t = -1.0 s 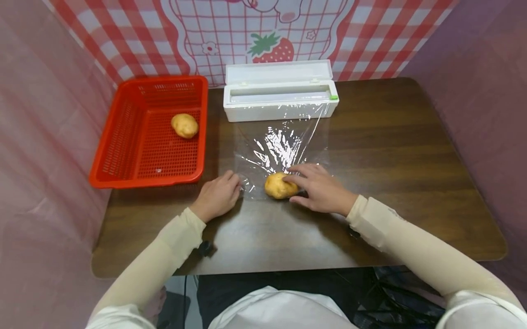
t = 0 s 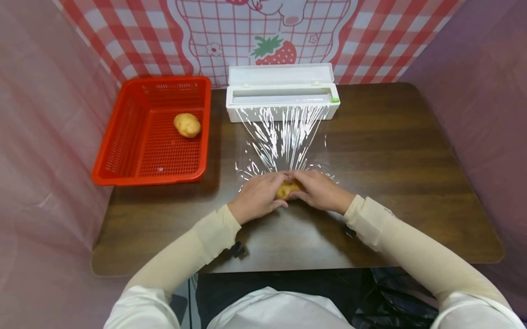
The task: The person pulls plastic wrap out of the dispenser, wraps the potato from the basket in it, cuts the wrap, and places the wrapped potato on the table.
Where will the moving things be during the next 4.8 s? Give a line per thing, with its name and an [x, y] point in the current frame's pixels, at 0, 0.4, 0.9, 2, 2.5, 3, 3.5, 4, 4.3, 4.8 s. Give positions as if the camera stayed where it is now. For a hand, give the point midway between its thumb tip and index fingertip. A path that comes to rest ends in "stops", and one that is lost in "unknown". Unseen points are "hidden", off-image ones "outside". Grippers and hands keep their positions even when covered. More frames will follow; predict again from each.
yellow potato: [287, 188] [288, 187] [286, 181] [284, 176] [282, 171] [285, 164] [288, 161] [285, 156] stops
clear plastic wrap sheet: [285, 154] [285, 152] [284, 150] [284, 149] [284, 146] [284, 144] [283, 141] [284, 137] stops
left hand: [293, 191] [293, 186] [290, 178] [289, 169] [285, 161] [280, 143] [291, 168] [287, 163] [288, 159] [288, 155]
right hand: [292, 186] [294, 184] [295, 175] [292, 178] [289, 169] [292, 163] [292, 161] [290, 153] stops

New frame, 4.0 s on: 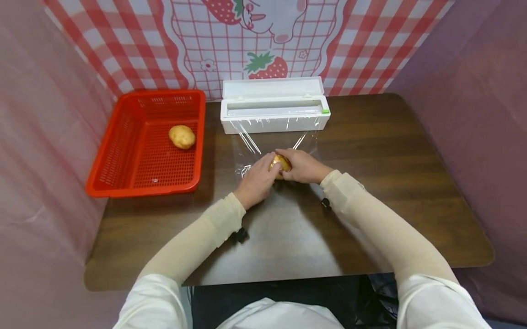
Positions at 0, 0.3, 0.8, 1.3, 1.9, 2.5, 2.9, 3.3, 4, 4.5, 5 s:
yellow potato: [278, 164] [278, 165] [280, 162] [279, 158] [279, 150] [278, 145] [278, 140] [278, 138] [273, 139] stops
clear plastic wrap sheet: [277, 146] [276, 145] [276, 143] [279, 138] [278, 136] [279, 131] [280, 127] [280, 127] [275, 127] stops
left hand: [280, 171] [281, 167] [280, 163] [283, 158] [284, 150] [279, 140] [277, 136] [277, 137] [331, 113] [332, 121] [331, 120]
right hand: [283, 162] [284, 162] [283, 158] [282, 154] [282, 147] [286, 142] [288, 139] [292, 138] [328, 120] stops

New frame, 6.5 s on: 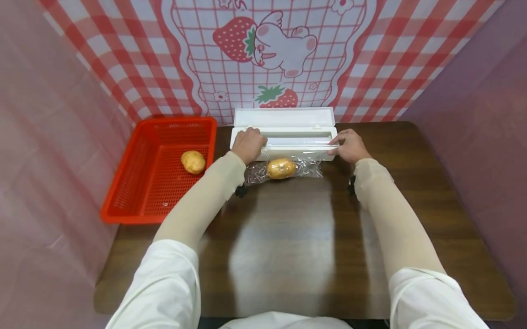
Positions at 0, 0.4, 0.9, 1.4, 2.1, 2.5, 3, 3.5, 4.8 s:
yellow potato: [281, 168] [281, 168] [281, 168] [284, 169] [288, 169] [289, 184] [290, 185] [286, 190] [288, 181]
clear plastic wrap sheet: [282, 168] [282, 168] [282, 168] [285, 169] [288, 170] [287, 185] [288, 188] [283, 193] [283, 185]
left hand: [262, 147] [251, 142] [243, 143] unknown
right hand: [333, 149] [334, 149] [333, 148] [334, 147] [342, 151] [291, 186] [290, 185] [290, 184] [296, 172]

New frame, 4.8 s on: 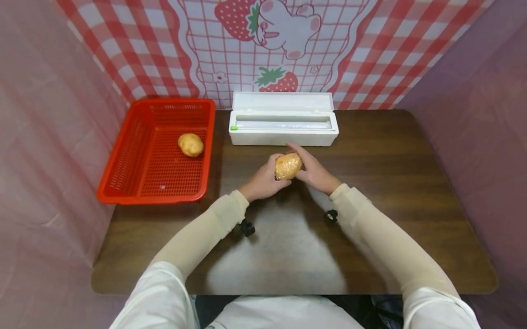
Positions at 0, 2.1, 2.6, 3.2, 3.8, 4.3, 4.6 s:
yellow potato: [287, 166] [298, 170] [291, 170] hidden hidden [285, 175] [282, 174]
clear plastic wrap sheet: [287, 166] [298, 170] [291, 169] hidden hidden [285, 175] [282, 174]
right hand: [296, 157] [301, 158] [296, 163] [289, 166] [292, 173] [285, 184] [289, 174]

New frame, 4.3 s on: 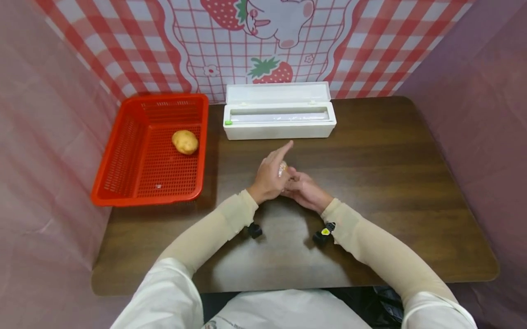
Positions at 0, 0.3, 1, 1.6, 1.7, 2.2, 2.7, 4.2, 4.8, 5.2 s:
yellow potato: [282, 170] [279, 169] [334, 142] [365, 123] [363, 121] [351, 122] [350, 119] stops
clear plastic wrap sheet: [282, 170] [279, 169] [334, 142] [365, 122] [363, 120] [351, 122] [350, 118] stops
left hand: [298, 153] [271, 144] [271, 168] [285, 193] stops
right hand: [282, 179] [286, 168] [342, 145] [374, 125] [372, 123] [360, 123] [360, 118] [366, 117] [369, 120] [366, 130]

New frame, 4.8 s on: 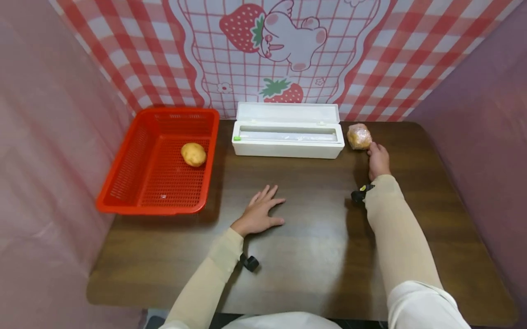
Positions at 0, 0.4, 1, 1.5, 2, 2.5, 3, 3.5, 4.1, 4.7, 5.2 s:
left hand: [290, 208] [290, 209] [290, 209] [277, 173] [267, 139] [264, 141] [267, 135] [264, 137] [251, 131] [245, 130] [244, 127]
right hand: [378, 141] [374, 151] [361, 161] [351, 145] [330, 141] [324, 138] [326, 135] [329, 134] [336, 131] [339, 132] [342, 130]

